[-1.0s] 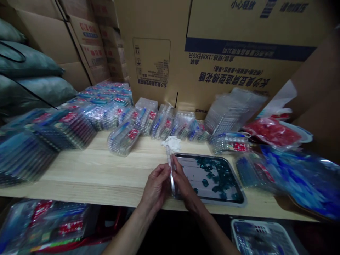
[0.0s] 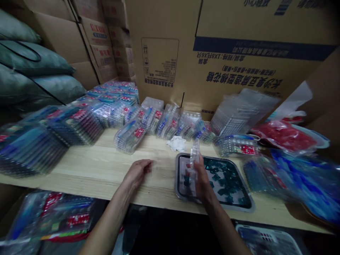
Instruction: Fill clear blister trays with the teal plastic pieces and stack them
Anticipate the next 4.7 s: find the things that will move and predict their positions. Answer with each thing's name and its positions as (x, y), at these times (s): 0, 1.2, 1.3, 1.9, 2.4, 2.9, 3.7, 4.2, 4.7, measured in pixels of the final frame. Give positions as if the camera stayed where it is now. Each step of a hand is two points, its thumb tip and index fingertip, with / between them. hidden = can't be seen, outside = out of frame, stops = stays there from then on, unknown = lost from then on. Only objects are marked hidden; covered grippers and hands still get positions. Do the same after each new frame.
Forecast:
clear blister tray: (194, 161) (171, 172) (171, 172) (180, 174) (160, 174) (163, 174) (168, 171) (168, 173) hidden
clear blister tray: hidden hidden hidden (125, 172) (116, 170) stops
clear blister tray: hidden hidden hidden hidden hidden hidden (148, 171) (159, 175) (143, 167)
clear blister tray: (157, 161) (158, 152) stops
left hand: (153, 160)/(152, 163) (172, 173)/(173, 174) (172, 173)/(173, 173) (112, 177)/(112, 179) (161, 175)/(161, 172) (163, 174)/(163, 172) (149, 172)/(147, 177) (155, 171)/(154, 174) (153, 182)/(150, 169)
right hand: (194, 160)/(195, 149) (172, 173)/(170, 157) unknown

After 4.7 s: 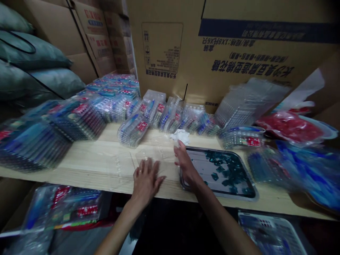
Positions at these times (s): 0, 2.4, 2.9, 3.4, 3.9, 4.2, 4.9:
clear blister tray: hidden outside (193, 170) (164, 209) (194, 201) (193, 201) hidden

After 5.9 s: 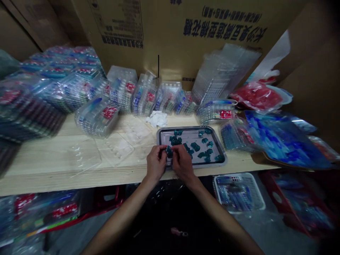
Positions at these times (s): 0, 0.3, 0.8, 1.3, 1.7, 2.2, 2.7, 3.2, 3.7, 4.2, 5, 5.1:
clear blister tray: (159, 186) (160, 184) (162, 188) (162, 164) (158, 161) (159, 162) (146, 150) (147, 149) (147, 149) (147, 149) (146, 153) (146, 153)
teal plastic piece: (169, 151) (162, 150) (159, 147) (143, 142) (158, 141) (163, 145) hidden hidden hidden hidden hidden hidden
teal plastic piece: hidden hidden hidden hidden hidden hidden hidden (173, 135) (177, 134) (180, 135) (155, 139) (155, 141)
left hand: (165, 152)/(167, 147) (165, 150)/(164, 146) (160, 148)/(163, 144) (144, 140)/(144, 136) (160, 144)/(162, 139) (163, 149)/(169, 147) (155, 144)/(162, 139) (172, 135)/(171, 133) (179, 138)/(176, 133) (182, 136)/(181, 133) (153, 143)/(154, 139) (155, 144)/(158, 141)
right hand: (176, 154)/(170, 153) (177, 178)/(173, 173) (176, 189)/(172, 178) (175, 148)/(169, 146) (170, 144)/(163, 141) (169, 145)/(162, 143) (182, 137)/(177, 135) (177, 139)/(173, 136) (180, 136)/(177, 133) (182, 138)/(177, 134) (159, 176)/(151, 170) (159, 177)/(151, 170)

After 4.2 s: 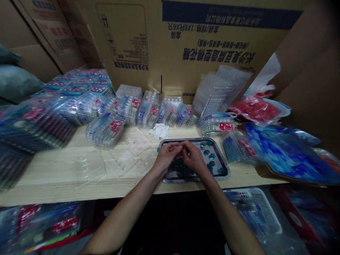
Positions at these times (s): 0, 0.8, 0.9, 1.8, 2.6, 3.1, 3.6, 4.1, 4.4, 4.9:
teal plastic piece: (182, 147) (158, 150) (158, 152) hidden (156, 154) stops
teal plastic piece: hidden hidden hidden hidden hidden (150, 151) (155, 158) stops
left hand: (183, 147)/(183, 145) (156, 154)/(157, 151) (157, 155)/(161, 152) (163, 154)/(165, 150) (185, 152)/(181, 150) (150, 152)/(150, 148) (156, 159)/(157, 155) (155, 159)/(159, 157) (156, 161)/(160, 161) (155, 163)/(160, 164)
right hand: (184, 150)/(179, 145) (162, 188)/(153, 181) (162, 189)/(154, 181) (180, 155)/(178, 149) (184, 156)/(177, 148) (170, 177)/(161, 170) (167, 185)/(156, 176) (167, 185)/(155, 175) (166, 185)/(155, 176) (165, 186)/(154, 178)

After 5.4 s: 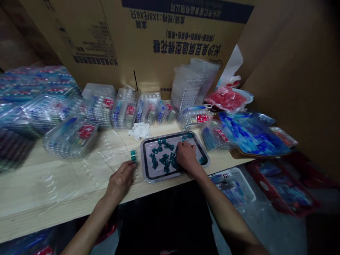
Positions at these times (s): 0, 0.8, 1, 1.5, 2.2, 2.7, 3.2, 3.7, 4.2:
teal plastic piece: hidden (119, 161) (129, 168) (138, 167) (135, 167) stops
teal plastic piece: hidden hidden hidden hidden hidden (128, 168) (140, 175) (134, 171) (134, 172)
left hand: (131, 171)/(138, 165) (120, 160)/(120, 157) (130, 169)/(131, 165) (133, 175)/(140, 171) (142, 162)/(143, 159) (132, 169)/(132, 163) (140, 176)/(139, 170) (132, 172)/(136, 169) (135, 176)/(141, 173)
right hand: (181, 151)/(179, 148) (151, 173)/(145, 173) (147, 190)/(138, 187) (147, 191)/(137, 187) (171, 155)/(169, 155) (155, 175)/(147, 173) (145, 176)/(140, 177) (150, 181)/(141, 176) (150, 182)/(140, 179)

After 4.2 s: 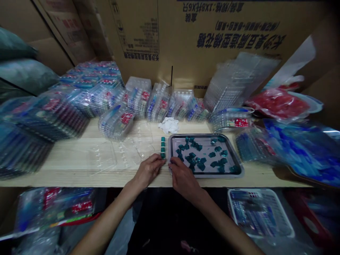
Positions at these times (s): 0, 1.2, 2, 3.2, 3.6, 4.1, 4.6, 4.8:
clear blister tray: (152, 152) (153, 162) (117, 173) (89, 149) stops
clear blister tray: (101, 157) (88, 166) hidden (114, 164) stops
teal plastic piece: (163, 139) (146, 149) (93, 175) (84, 139) stops
teal plastic piece: (163, 145) (153, 154) (100, 178) (84, 143) stops
teal plastic piece: (163, 149) (157, 161) (105, 182) (83, 147) stops
teal plastic piece: (163, 155) (166, 165) (115, 185) (83, 152) stops
teal plastic piece: (163, 161) (172, 172) (122, 188) (82, 157) stops
teal plastic piece: hidden hidden hidden hidden hidden (194, 142) (186, 143) (186, 147)
left hand: (163, 164)/(168, 164) (78, 169)/(77, 172) unknown
right hand: (176, 174)/(167, 168) (171, 165)/(171, 158) (125, 185)/(122, 174) (170, 150)/(167, 146) (199, 145)/(197, 140) (195, 145)/(194, 144) (188, 149)/(185, 146) (190, 151)/(186, 148)

